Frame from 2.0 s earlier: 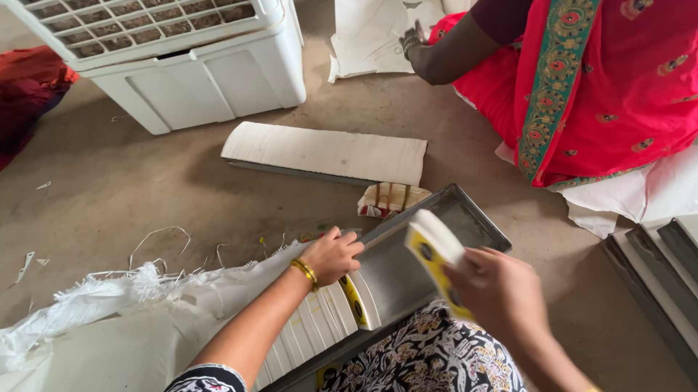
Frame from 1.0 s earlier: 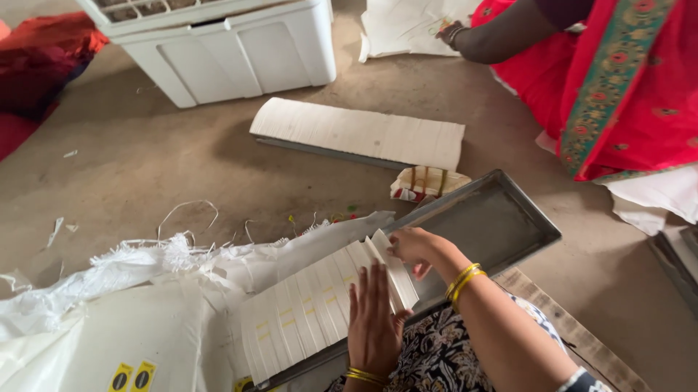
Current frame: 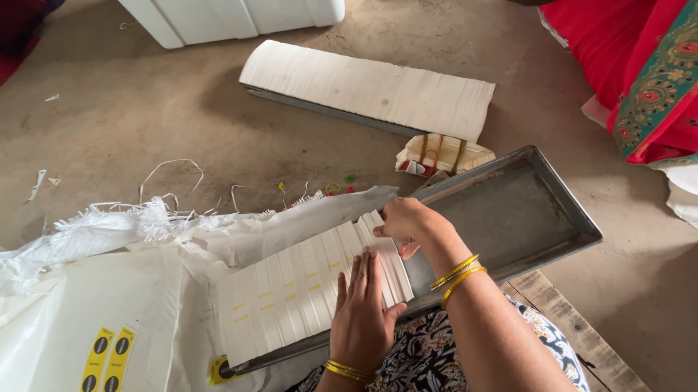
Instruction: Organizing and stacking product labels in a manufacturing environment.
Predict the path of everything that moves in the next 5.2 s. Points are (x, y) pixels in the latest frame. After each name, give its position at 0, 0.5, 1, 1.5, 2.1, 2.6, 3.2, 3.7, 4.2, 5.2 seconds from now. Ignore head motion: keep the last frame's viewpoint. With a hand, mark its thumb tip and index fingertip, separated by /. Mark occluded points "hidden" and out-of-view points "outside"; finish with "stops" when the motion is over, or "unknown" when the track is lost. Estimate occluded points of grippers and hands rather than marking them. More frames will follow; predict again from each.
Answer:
left hand: (405, 307)/(371, 253) (399, 306)/(378, 256) (408, 302)/(396, 258) (410, 297)/(390, 254) (400, 285)/(366, 239) (379, 261)/(358, 230) (385, 263)/(364, 230) (400, 310)/(415, 270) (413, 317)/(383, 263) (385, 285)/(365, 242)
right hand: (373, 231)/(391, 231) (381, 234)/(390, 225) (392, 240)/(382, 220) (387, 239)/(385, 219) (386, 249)/(386, 229) (390, 250)/(389, 227) (396, 252)/(388, 226) (397, 253)/(387, 228) (388, 258)/(388, 228) (400, 249)/(385, 229)

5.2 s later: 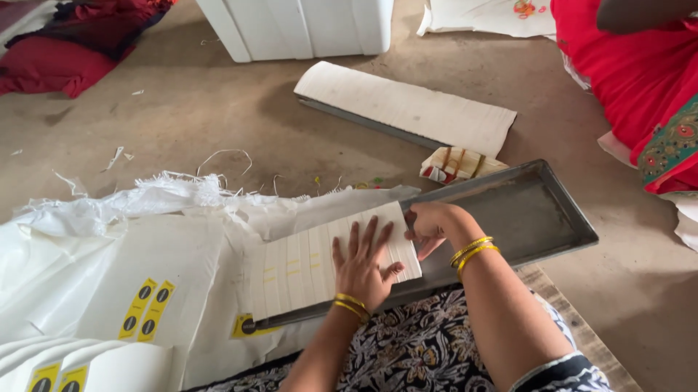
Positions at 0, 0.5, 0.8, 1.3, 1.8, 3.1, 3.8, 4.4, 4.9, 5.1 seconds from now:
stack of yellow-and-white labels: (406, 240) (408, 245) (410, 245) (408, 243) (408, 246) (408, 246) (420, 250) (416, 253) (405, 234) (406, 235)
rubber-banded bundle of red-and-cream labels: (461, 166) (461, 166) (461, 166) (461, 166) (461, 166) (459, 180) (455, 142) (494, 228) stops
left hand: (402, 264)/(388, 224) (384, 295)/(389, 250) (386, 293)/(386, 241) (412, 297)/(377, 242) (358, 305)/(336, 265) (437, 174)/(464, 149) (472, 140)/(458, 88) (428, 190)/(424, 164) (431, 278)/(420, 245) (423, 272)/(420, 246)
right hand: (418, 239)/(406, 223) (408, 242)/(407, 222) (410, 243)/(410, 221) (412, 241)/(409, 220) (428, 240)/(418, 223) (428, 187)/(433, 180) (416, 226)/(414, 221) (414, 224)/(412, 218) (408, 233)/(424, 228) (409, 227)/(419, 230)

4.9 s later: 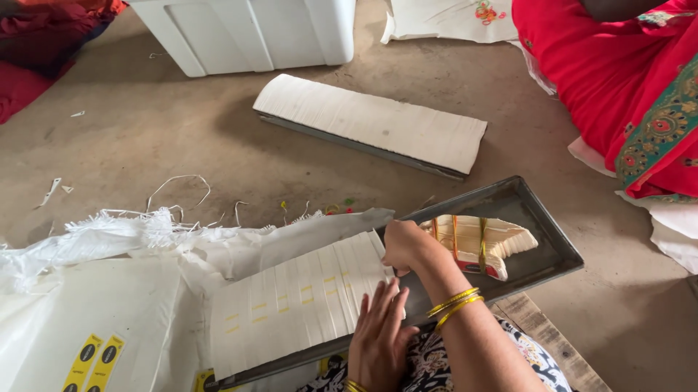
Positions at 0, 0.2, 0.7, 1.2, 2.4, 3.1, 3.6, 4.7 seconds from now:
left hand: (415, 326)/(401, 289) (406, 319)/(401, 288) (408, 318)/(381, 275) (407, 319)/(401, 278) outside outside outside outside

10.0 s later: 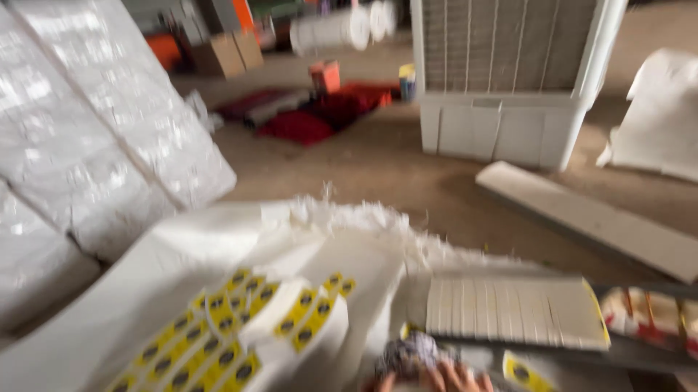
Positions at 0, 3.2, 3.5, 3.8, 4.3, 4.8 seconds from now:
rubber-banded bundle of red-and-cream labels: (651, 317) (651, 317) (651, 317) outside outside outside
stack of yellow-and-white labels: (409, 387) outside outside outside outside (680, 299)
right hand: outside/(434, 371) outside outside outside outside (679, 299)/(697, 303)

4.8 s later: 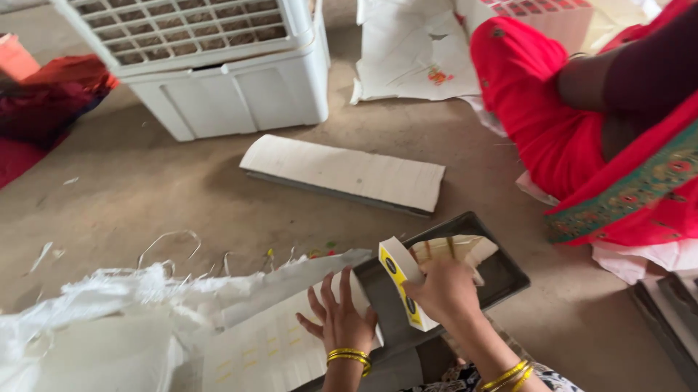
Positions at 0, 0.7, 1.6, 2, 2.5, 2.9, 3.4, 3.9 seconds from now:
stack of yellow-and-white labels: (406, 283) (383, 300) (382, 303) (378, 304) (378, 306) (379, 307) (374, 304) (373, 304)
left hand: (374, 313)/(347, 266) (378, 323)/(342, 274) (394, 353)/(376, 301) (390, 353)/(386, 304) (400, 358)/(374, 306) (403, 358)/(373, 296) (403, 354)/(372, 297) (375, 319)/(353, 287)
right hand: (403, 287)/(419, 279) (381, 306)/(398, 299) (387, 304)/(388, 288) (391, 306)/(390, 292) (388, 318)/(383, 280) (390, 326)/(380, 281) (402, 328)/(382, 287) (388, 323)/(380, 281)

